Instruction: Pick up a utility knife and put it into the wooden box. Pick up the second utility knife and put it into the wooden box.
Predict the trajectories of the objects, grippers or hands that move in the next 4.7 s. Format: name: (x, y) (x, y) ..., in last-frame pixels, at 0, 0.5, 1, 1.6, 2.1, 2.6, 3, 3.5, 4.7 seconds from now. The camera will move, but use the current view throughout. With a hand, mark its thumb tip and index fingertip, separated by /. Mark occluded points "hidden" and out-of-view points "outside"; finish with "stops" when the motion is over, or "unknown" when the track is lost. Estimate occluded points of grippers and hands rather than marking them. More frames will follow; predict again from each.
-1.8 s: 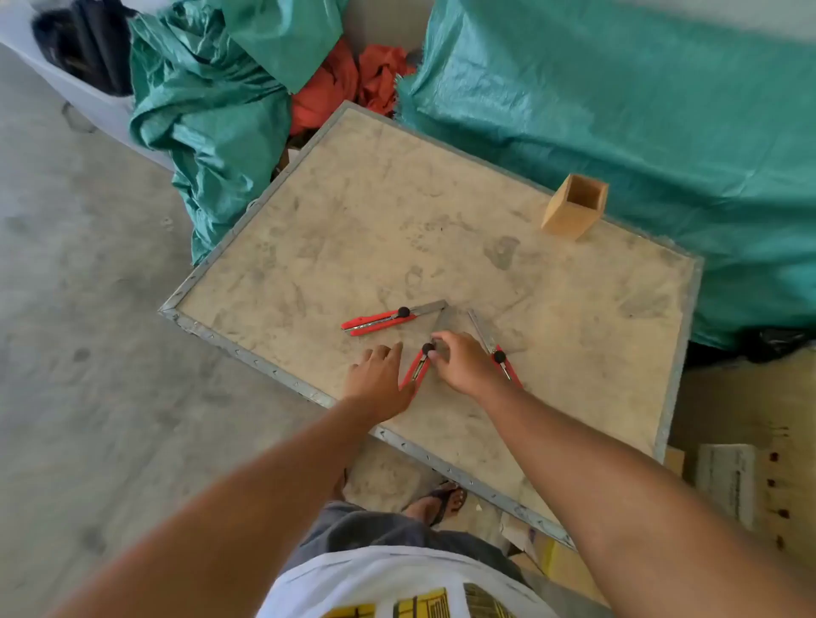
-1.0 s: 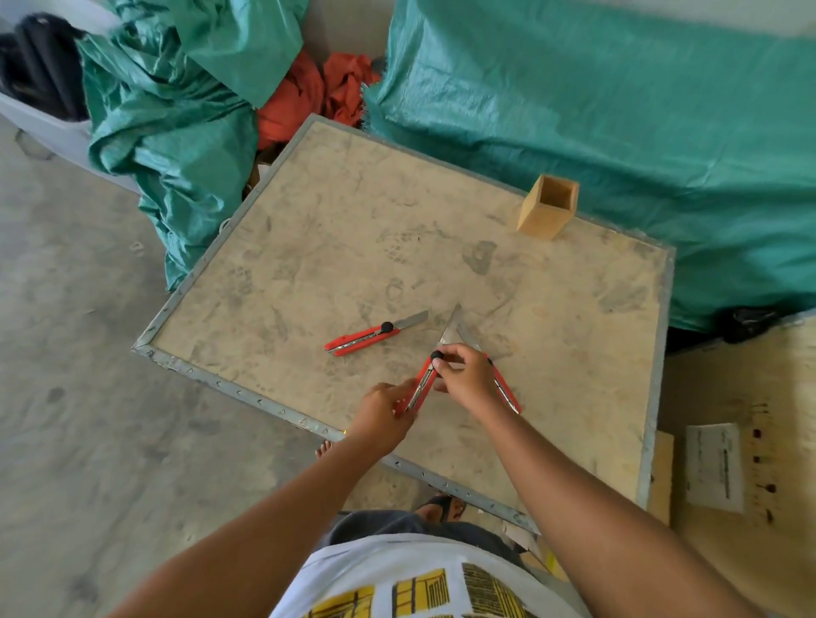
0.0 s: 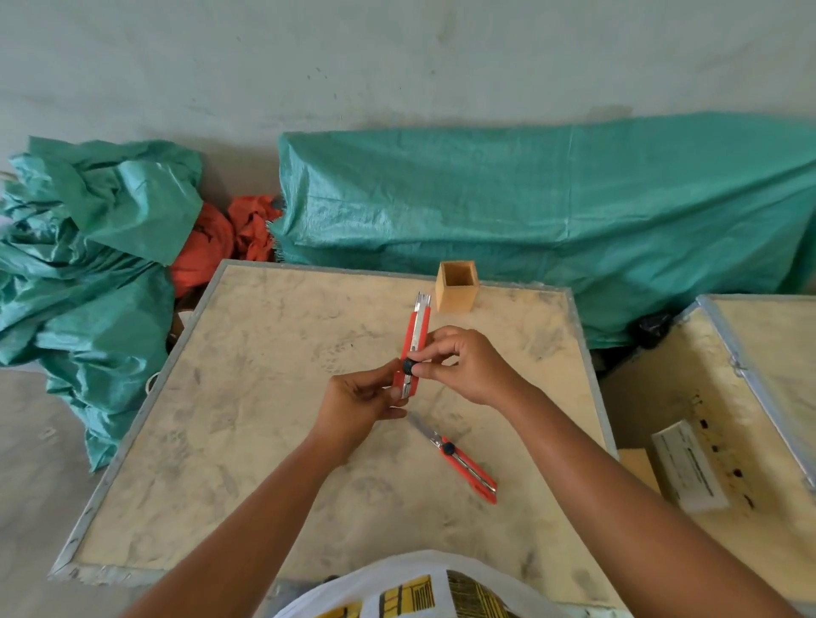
red utility knife: (414, 347) (419, 333) (422, 325) (452, 301) (485, 241) (469, 261) stops
left hand: (397, 392)/(402, 364) (407, 385)/(411, 352) (408, 379)/(410, 346) (434, 349)/(437, 319) (458, 282)/(447, 259) (454, 290)/(441, 262) (450, 284)/(437, 266) (359, 369)/(350, 354) (311, 472)/(328, 439)
right hand: (413, 369)/(407, 353) (410, 369)/(416, 353) (416, 361)/(415, 343) (454, 309)/(448, 293) (486, 251)/(483, 239) (473, 268)/(467, 259) (475, 275)/(472, 266) (396, 384)/(392, 375) (343, 425)/(345, 416)

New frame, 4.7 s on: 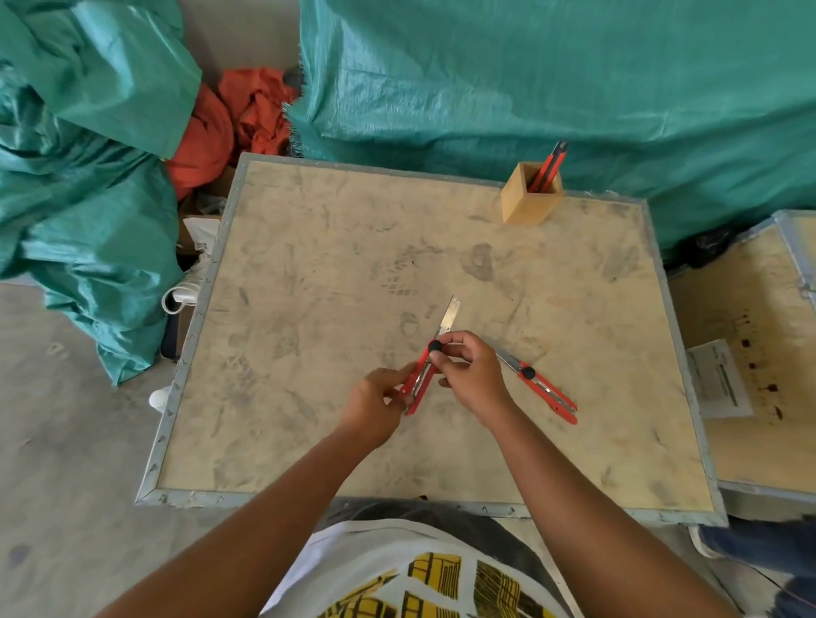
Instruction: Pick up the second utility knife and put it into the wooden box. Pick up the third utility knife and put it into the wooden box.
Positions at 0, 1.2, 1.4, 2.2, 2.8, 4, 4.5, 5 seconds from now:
red utility knife: (423, 373) (614, 268) (614, 266) (603, 249) (605, 213) (556, 171) stops
left hand: (402, 400)/(416, 366) (615, 323)/(603, 278) (614, 324)/(601, 275) (586, 305)/(582, 259) (591, 248)/(591, 218) (536, 201)/(517, 171) (536, 288)/(509, 265) (547, 411)/(542, 393)
right hand: (434, 353)/(437, 343) (624, 313)/(621, 292) (622, 310)/(619, 293) (601, 295)/(601, 277) (622, 211)/(621, 184) (575, 176)/(575, 164) (564, 283)/(558, 275) (539, 365)/(517, 360)

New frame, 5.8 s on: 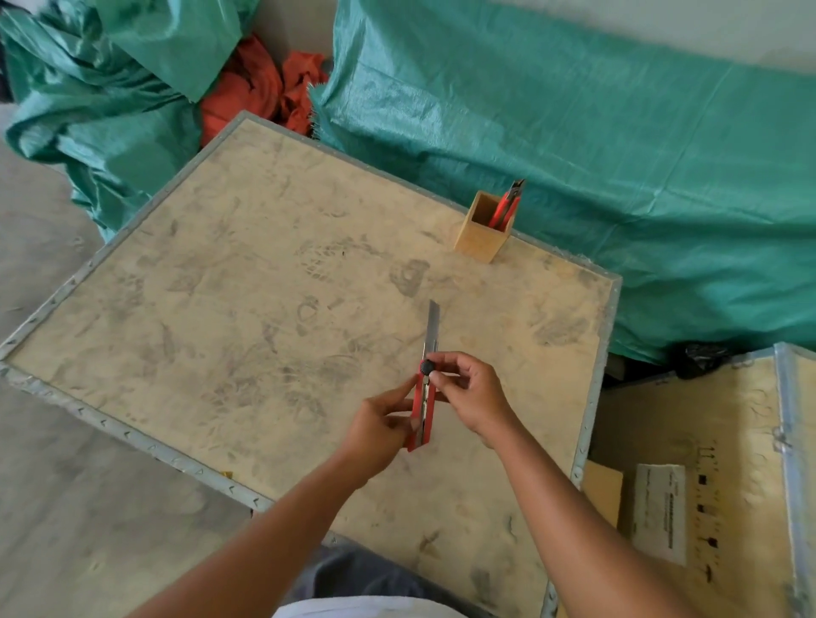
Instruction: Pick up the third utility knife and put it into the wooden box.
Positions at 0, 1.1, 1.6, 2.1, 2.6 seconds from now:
red utility knife: (423, 403) (367, 315) (404, 298) (476, 274) (531, 178)
left hand: (411, 425)/(418, 378) (334, 361)/(364, 318) (369, 345)/(406, 297) (438, 316)/(478, 273) (495, 204)/(538, 173)
right hand: (434, 378)/(427, 361) (348, 367)/(356, 338) (379, 350)/(386, 318) (487, 278)/(490, 253) (536, 184)/(541, 161)

